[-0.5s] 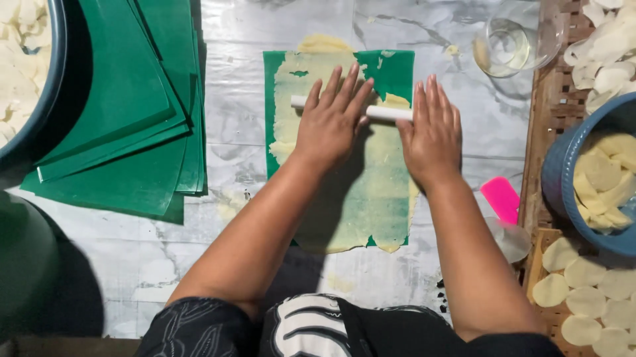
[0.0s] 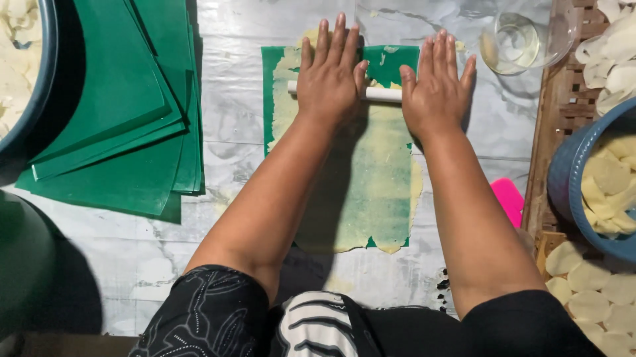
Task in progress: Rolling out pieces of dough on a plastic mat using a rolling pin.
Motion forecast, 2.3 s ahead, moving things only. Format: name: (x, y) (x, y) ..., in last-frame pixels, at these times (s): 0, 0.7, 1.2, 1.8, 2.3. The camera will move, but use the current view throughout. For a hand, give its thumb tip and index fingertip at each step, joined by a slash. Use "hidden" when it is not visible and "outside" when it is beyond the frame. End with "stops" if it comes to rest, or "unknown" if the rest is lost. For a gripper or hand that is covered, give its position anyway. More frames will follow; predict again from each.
white rolling pin: (362, 92) (358, 87) (358, 121) (357, 73) (349, 113)
left hand: (364, 62)/(354, 25) (358, 51)/(348, 10) (343, 129)/(332, 88) (351, 29)/outside (330, 116)/(333, 103)
right hand: (405, 66)/(430, 37) (397, 61)/(421, 27) (383, 139)/(415, 100) (386, 31)/outside (391, 135)/(387, 103)

